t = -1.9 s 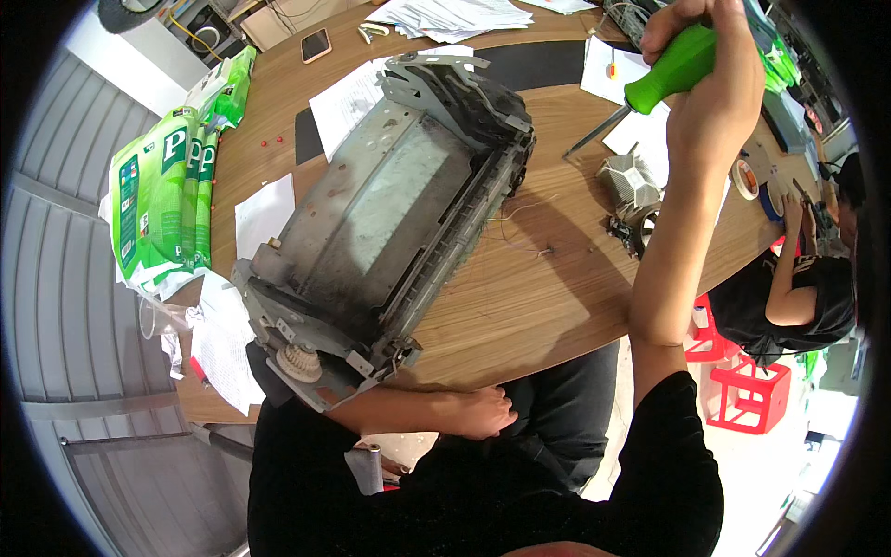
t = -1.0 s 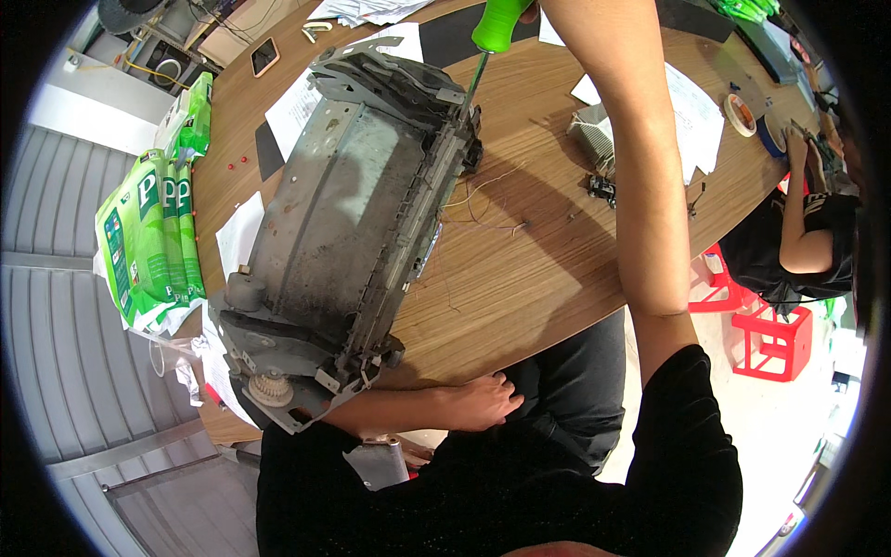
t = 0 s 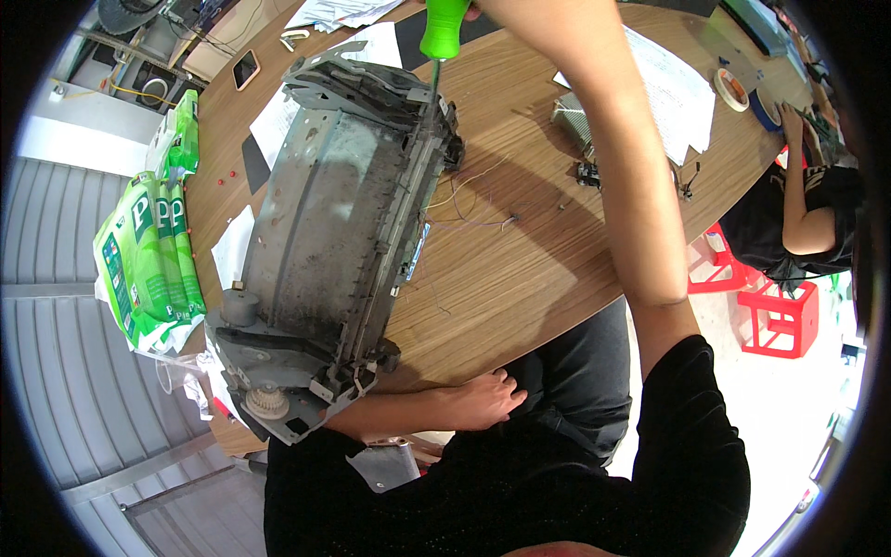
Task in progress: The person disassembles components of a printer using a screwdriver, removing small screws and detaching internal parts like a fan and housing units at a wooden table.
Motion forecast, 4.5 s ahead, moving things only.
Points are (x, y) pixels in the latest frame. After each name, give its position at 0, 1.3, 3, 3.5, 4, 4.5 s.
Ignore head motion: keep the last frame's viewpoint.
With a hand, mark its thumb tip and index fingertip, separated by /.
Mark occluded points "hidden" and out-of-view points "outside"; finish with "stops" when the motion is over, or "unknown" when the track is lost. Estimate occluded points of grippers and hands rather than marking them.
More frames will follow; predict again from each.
green-handled screwdriver: (441, 36) (712, 335) (592, 354) stops
left hand: (502, 417)/(519, 392) (506, 403)/(524, 380) (481, 284)/(498, 266) (547, 201)/(545, 189) (555, 203)/(553, 196) (113, 295)/(109, 283)
right hand: outside (787, 256)/(744, 238) (598, 310)/(592, 314) stops

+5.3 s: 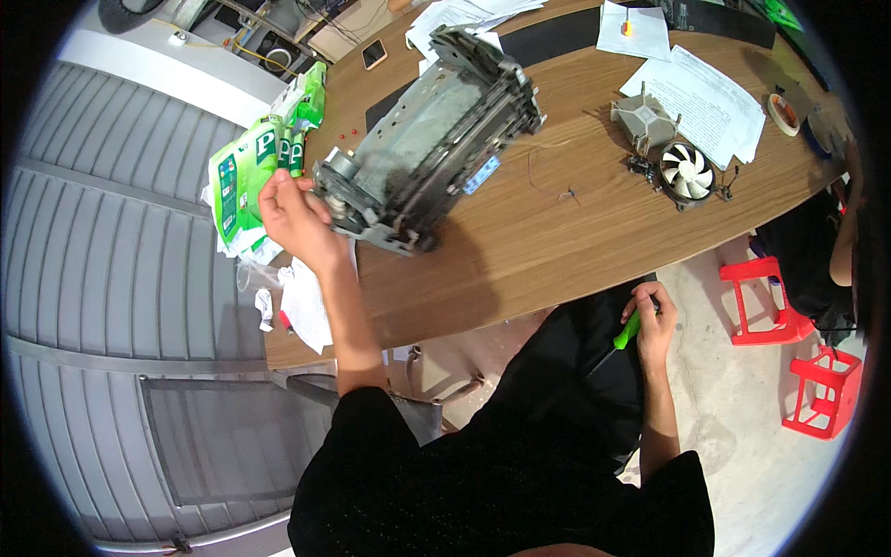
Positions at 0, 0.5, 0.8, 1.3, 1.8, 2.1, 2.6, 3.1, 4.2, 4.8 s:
green-handled screwdriver: (626, 334) (633, 336) (633, 336) (631, 336) (636, 341) (683, 231) (670, 260) (654, 292) (644, 292) (634, 275)
gray metal printer chassis: (429, 142) (514, 147) stops
small black and metal printer component: (639, 166) (639, 166) (639, 166) (639, 166) (639, 166) (639, 166) (639, 159) (619, 210) (609, 214) (593, 184)
small metal screw: hidden (324, 249) (408, 222) (556, 228) (585, 270) hidden hidden hidden (582, 301) (584, 304)
left hand: (280, 175)/(287, 173) (316, 257)/(318, 231) (404, 229)/(396, 216) (544, 227)/(543, 219) (567, 268)/(571, 262) (584, 299)/(581, 292) (573, 314)/(568, 308) (586, 314)/(583, 306) (575, 303)/(575, 288) (579, 307)/(574, 290)
right hand: (640, 289)/(634, 295) (653, 293)/(643, 297) (650, 293)/(642, 296) (650, 295)/(642, 297) (648, 290)/(642, 292) (670, 221)/(668, 214) (652, 167)/(653, 162) (645, 214)/(626, 215) (621, 221)/(621, 204) (604, 198)/(610, 186)

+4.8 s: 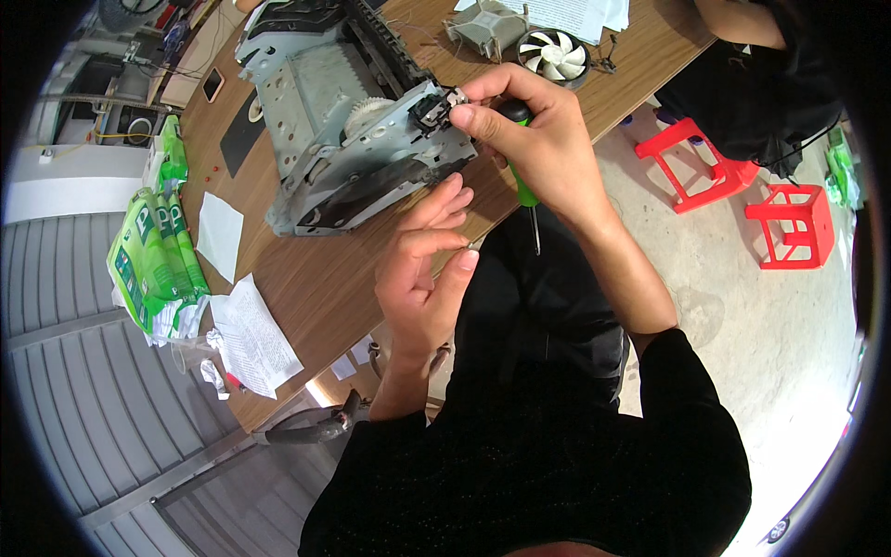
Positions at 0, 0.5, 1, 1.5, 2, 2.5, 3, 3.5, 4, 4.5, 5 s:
green-handled screwdriver: (526, 188) (526, 188) (529, 190) (531, 196) (529, 231) (512, 184) (506, 136) (507, 172) (517, 133) (509, 125) (500, 127)
small black and metal printer component: (437, 110) (437, 108) (440, 111) (448, 115) (453, 151) (448, 172) (431, 114) (432, 138) (430, 128) (423, 116) (422, 115)
small metal screw: (471, 246) (473, 245) (472, 244) (471, 243) (470, 230) (459, 214) (454, 217) (457, 217) (465, 220) (473, 233) (473, 226)
left hand: (474, 249)/(461, 233) (475, 248)/(465, 234) (475, 247)/(462, 237) (474, 246)/(462, 237) (473, 235)/(456, 217) (460, 224)/(448, 205) (460, 224)/(449, 207) (457, 225)/(448, 206) (465, 229)/(455, 212) (475, 241)/(463, 223) (477, 235)/(465, 216)
right hand: (453, 118)/(458, 103) (456, 116)/(458, 102) (466, 120)/(462, 101) (474, 123)/(468, 109) (480, 165)/(473, 157) (473, 167)/(470, 139) (454, 125)/(458, 116) (448, 167)/(457, 144) (447, 134)/(467, 111) (443, 117)/(454, 98) (442, 115)/(443, 81)

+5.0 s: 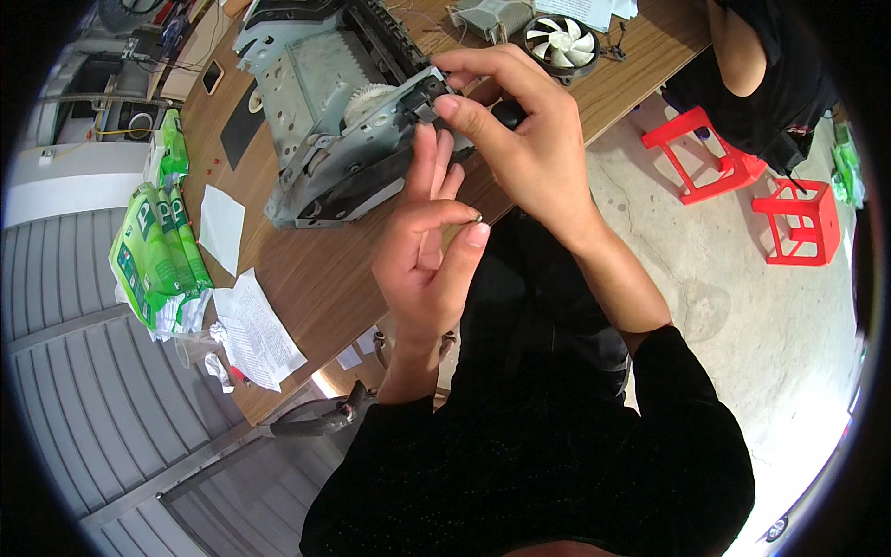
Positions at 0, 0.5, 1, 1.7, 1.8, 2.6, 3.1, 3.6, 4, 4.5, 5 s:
green-handled screwdriver: (507, 116) (501, 101) (508, 147) (535, 145) (534, 144) (546, 139) (554, 120) (511, 130) (508, 130) (504, 129) (505, 137)
small black and metal printer component: (425, 103) (414, 101) (423, 112) (434, 64) (435, 63) (431, 69) (472, 70) (439, 101) (429, 99) (420, 100) (427, 96)
small metal screw: (479, 219) (452, 221) (465, 213) (460, 226) (457, 223) (469, 223) (467, 212) (462, 197) (473, 206) (465, 203) (448, 216)
left hand: (484, 229)/(471, 209) (465, 221)/(447, 204) (468, 217)/(454, 197) (460, 230)/(450, 209) (454, 230)/(447, 210) (465, 227)/(459, 211) (465, 213)/(460, 197) (461, 206)/(453, 186) (473, 214)/(464, 200) (466, 212)/(453, 195) (460, 221)/(437, 201)
right hand: (445, 103)/(446, 68) (439, 99)/(438, 68) (451, 134)/(457, 101) (447, 67)/(441, 49) (447, 74)/(438, 57) (444, 72)/(429, 55) (503, 81)/(502, 58) (447, 131)/(461, 79) (443, 114)/(454, 76) (440, 111)/(448, 59) (442, 110)/(448, 81)

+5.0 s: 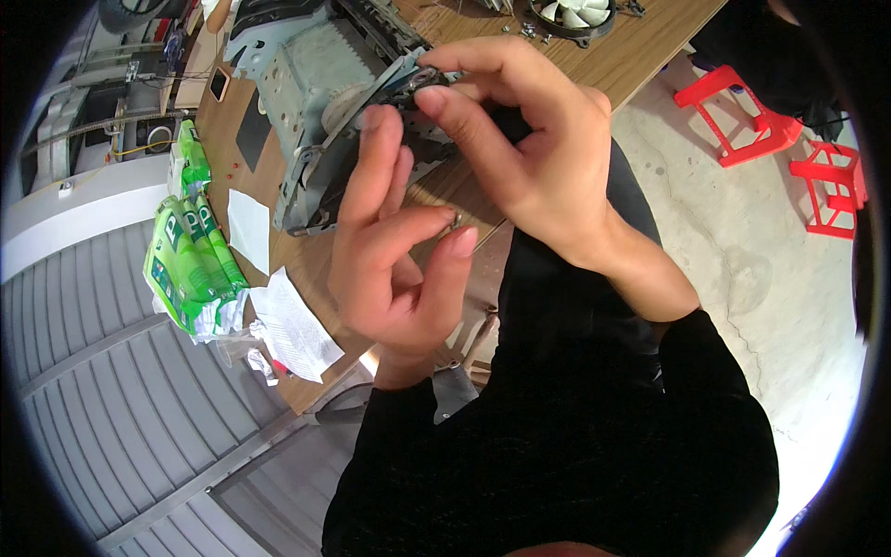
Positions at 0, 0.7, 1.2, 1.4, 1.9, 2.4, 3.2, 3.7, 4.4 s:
green-handled screwdriver: (510, 123) (506, 107) (503, 101) (501, 99) (494, 93) stops
small black and metal printer component: (412, 88) (400, 88) (401, 85) (398, 89) (403, 71) (400, 72) stops
small metal screw: (455, 220) (458, 209) (464, 204) (442, 200) (401, 83) (395, 78) (390, 82) stops
left hand: (470, 223)/(440, 205) (469, 210)/(443, 197) (479, 204)/(450, 192) (452, 193)/(425, 180) (404, 93)/(388, 86) (394, 83)/(370, 81) (395, 92)/(383, 83) (395, 89)/(379, 83) (386, 93)/(365, 87)
right hand: (432, 101)/(434, 66) (436, 83)/(438, 73) (431, 90)/(433, 57) (430, 88)/(427, 60) (426, 82)/(422, 62) (425, 88)/(422, 65) stops

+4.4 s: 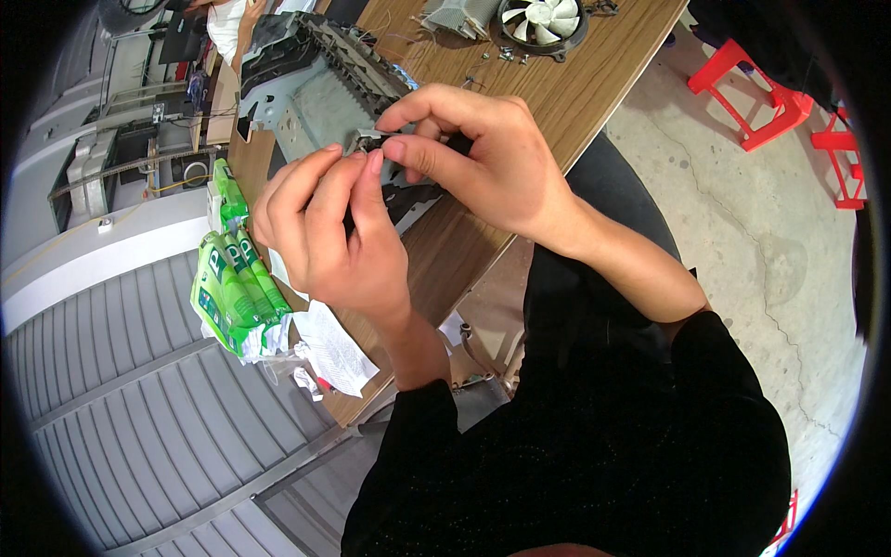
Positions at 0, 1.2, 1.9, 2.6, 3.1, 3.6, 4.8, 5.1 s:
green-handled screwdriver: (457, 143) (514, 91) (643, 138) (639, 139) (620, 140) (621, 129) (611, 157) (623, 142)
small black and metal printer component: (370, 141) hidden hidden hidden hidden hidden (390, 77) (390, 77)
left hand: (367, 154)/(345, 156) (386, 72)/(377, 74) (393, 78)/(384, 59) (393, 78)/(383, 56) unknown
right hand: (396, 151)/(393, 130) (452, 59)/(455, 51) (687, 189)/(691, 133) (667, 202)/(689, 146) (656, 200)/(675, 141) (654, 182)/(674, 129) (708, 246)/(677, 116) (668, 234)/(709, 184)

